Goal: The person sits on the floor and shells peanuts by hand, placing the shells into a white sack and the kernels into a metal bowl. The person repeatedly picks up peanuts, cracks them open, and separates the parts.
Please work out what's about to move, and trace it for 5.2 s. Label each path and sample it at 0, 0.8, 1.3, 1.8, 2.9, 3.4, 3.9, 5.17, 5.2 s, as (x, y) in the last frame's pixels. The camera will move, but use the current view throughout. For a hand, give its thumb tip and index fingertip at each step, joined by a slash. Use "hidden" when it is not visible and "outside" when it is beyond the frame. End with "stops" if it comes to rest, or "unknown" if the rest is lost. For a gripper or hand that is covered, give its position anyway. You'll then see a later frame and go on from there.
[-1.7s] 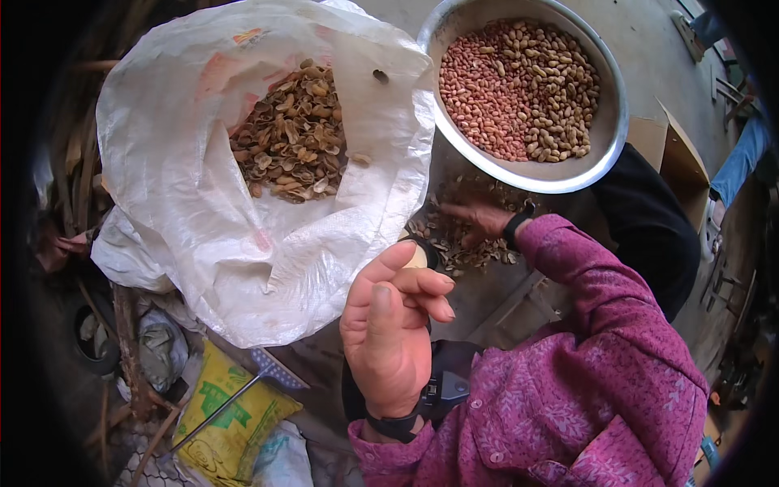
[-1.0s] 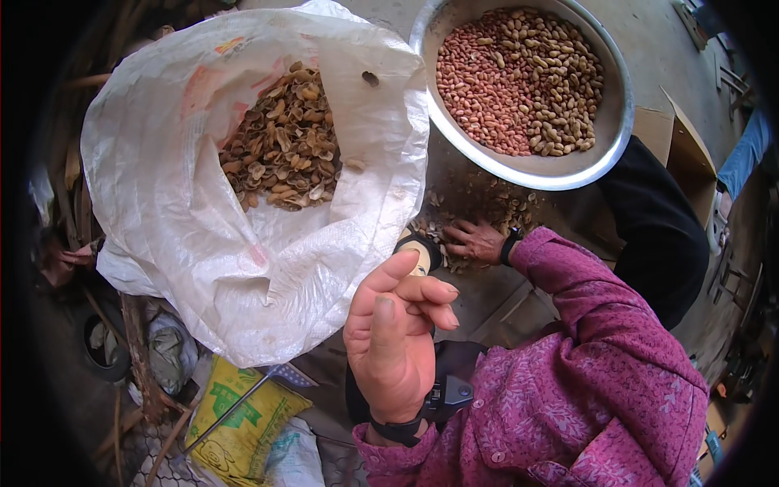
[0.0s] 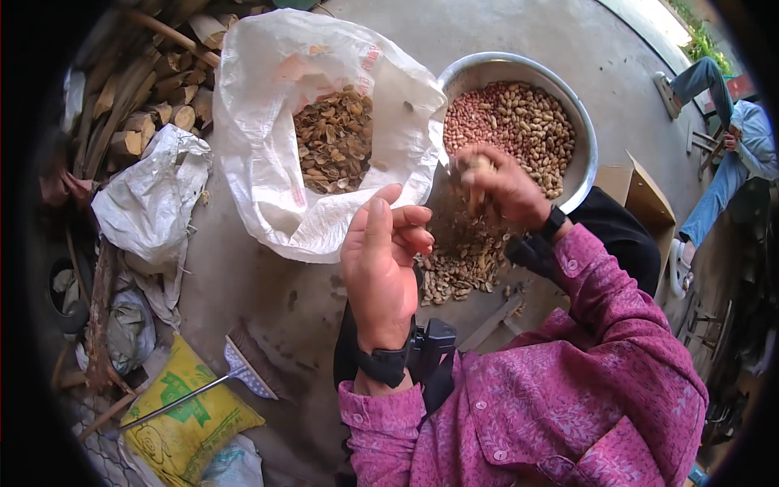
left hand: (373, 202)/(396, 189) (374, 193)/(397, 180) (390, 193)/(413, 184) (386, 196)/(409, 186) unknown
right hand: (474, 173)/(465, 155) (474, 262)/(480, 249) (471, 269)/(482, 247) (501, 289)/(514, 263) (436, 327)/(430, 312) (452, 259)/(450, 235) (431, 268)/(423, 231) (458, 232)/(452, 232) (462, 226)/(455, 225)

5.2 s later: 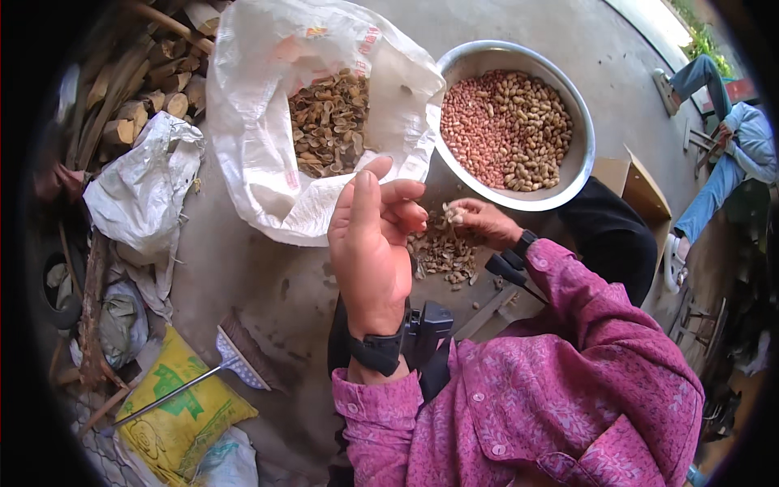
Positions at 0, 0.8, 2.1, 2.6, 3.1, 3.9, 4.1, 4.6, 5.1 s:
left hand: (357, 175)/(385, 161) (349, 172)/(377, 163) (371, 190)/(402, 182) (347, 223)/(381, 207) (341, 235)/(379, 221) (356, 234)/(387, 222) (360, 231)/(391, 219) (365, 227)/(395, 213) (350, 233)/(382, 218)
right hand: (457, 213)/(450, 212) (485, 270)/(491, 256) (513, 276)/(522, 278) (519, 290)/(528, 297) (506, 258)/(504, 272) (485, 253)/(479, 272) (462, 313)/(475, 312) (480, 247)/(485, 238) (447, 252)/(455, 238)

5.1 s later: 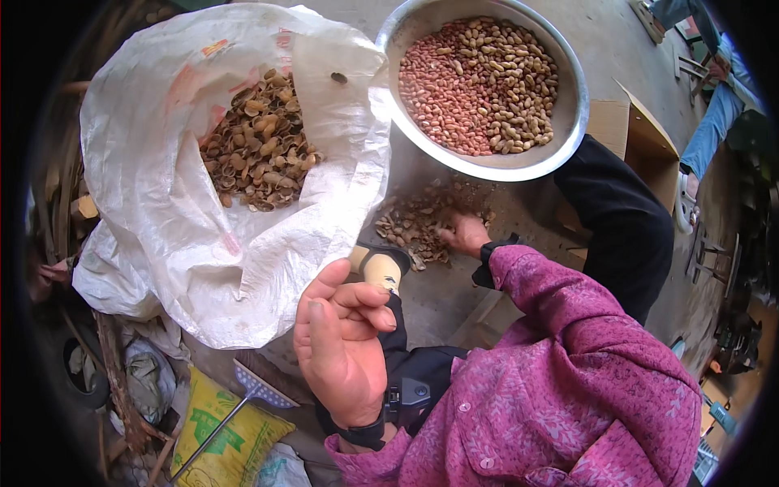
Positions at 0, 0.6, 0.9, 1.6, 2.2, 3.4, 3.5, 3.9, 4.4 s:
left hand: (303, 303)/(341, 263) (280, 336)/(318, 286) (296, 337)/(330, 280) (347, 276)/(373, 236) (339, 283)/(366, 242) (261, 283)/(290, 238) (266, 276)/(298, 231) (289, 275)/(324, 231) (319, 256)/(351, 221)
right hand: (442, 234)/(449, 216) (389, 223)/(383, 201) (384, 239)/(376, 231) (438, 251)/(425, 212) (423, 260)/(410, 255) (346, 135)/(348, 93) (434, 176)/(431, 154) (488, 244)/(494, 203) (454, 261)/(444, 230)

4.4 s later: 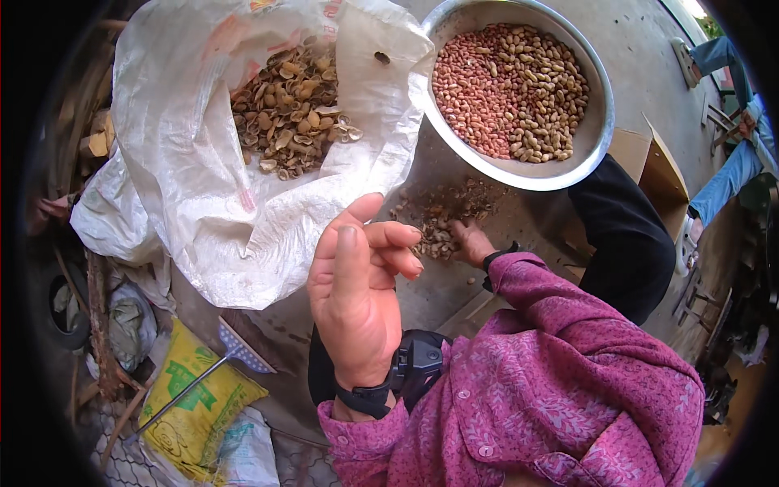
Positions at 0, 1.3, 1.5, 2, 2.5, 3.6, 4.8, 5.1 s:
handful of peanut shells: hidden (428, 256) (431, 244) (418, 112) hidden hidden hidden hidden
left hand: (341, 227)/(374, 199) (335, 261)/(366, 219) (344, 248)/(375, 210) (289, 246)/(330, 207) (248, 315)/(295, 271) (291, 301)/(333, 252) (321, 274)/(354, 229) (324, 267)/(357, 226)
right hand: (454, 255)/(449, 223) (427, 274)/(423, 270) (421, 261)/(422, 257) (392, 132)/(404, 88) (435, 272)/(435, 265) (395, 208)/(390, 194) (444, 253)/(431, 237) (453, 242)/(449, 210)

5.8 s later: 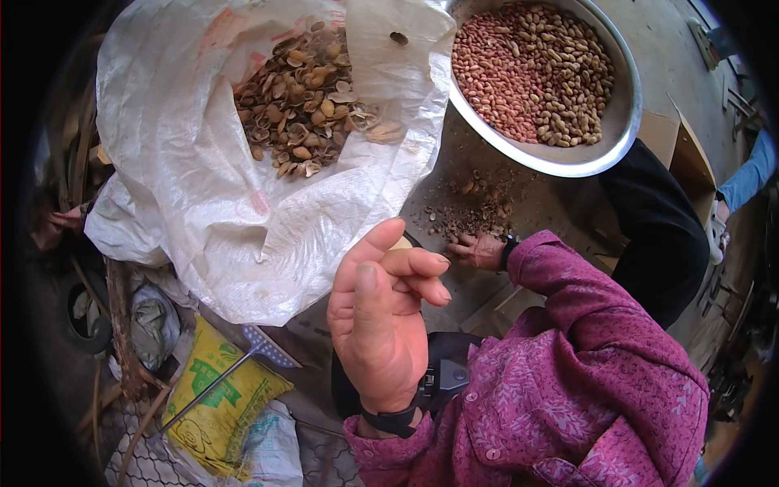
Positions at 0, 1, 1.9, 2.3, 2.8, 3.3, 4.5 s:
handful of peanut shells: (469, 243) (469, 141) hidden hidden hidden hidden hidden
right hand: (470, 260)/(457, 255) (457, 152)/(453, 130) (503, 242)/(506, 206) (477, 252)/(479, 226) (463, 213)/(465, 186) (443, 247)/(429, 230) (483, 275)/(464, 270)

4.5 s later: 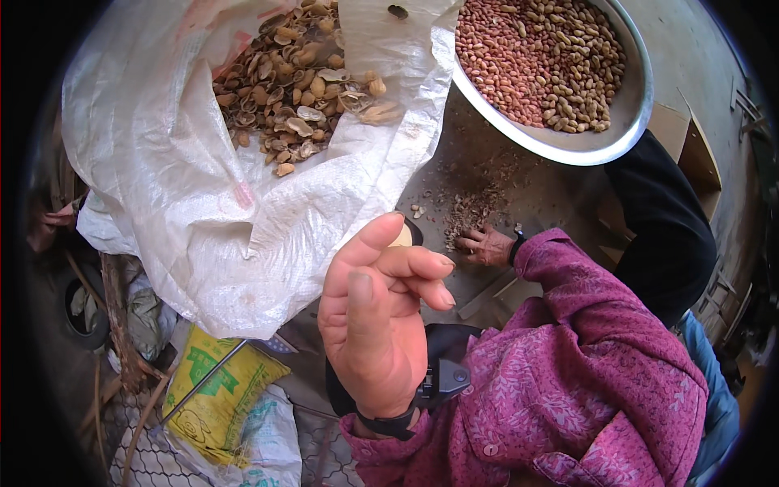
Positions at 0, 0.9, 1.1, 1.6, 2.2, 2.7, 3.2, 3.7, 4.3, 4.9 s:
metal bowl of peanuts: (545, 65) (545, 65) (545, 65) (545, 65) (545, 65) (545, 65) (545, 65) (545, 65) (544, 57) (523, 129)
handful of peanut shells: (470, 236) (312, 110) hidden hidden hidden hidden hidden hidden hidden hidden
left hand: (348, 277)/(387, 217) (291, 273)/(342, 218) (277, 290)/(325, 232) (297, 299)/(345, 238) (297, 320)/(345, 249) (304, 312)/(353, 246) (313, 287)/(356, 234) (306, 260)/(347, 212) (340, 228)/(382, 181) (365, 213)/(406, 172)
right hand: (482, 260)/(463, 254) (365, 110)/(354, 50) (441, 115)/(446, 82) (499, 257)/(494, 237) (432, 233)/(409, 209) (454, 262)/(452, 256) (476, 147)/(477, 145) (521, 145)/(530, 98) (537, 155)/(538, 154) (492, 247)/(498, 231)

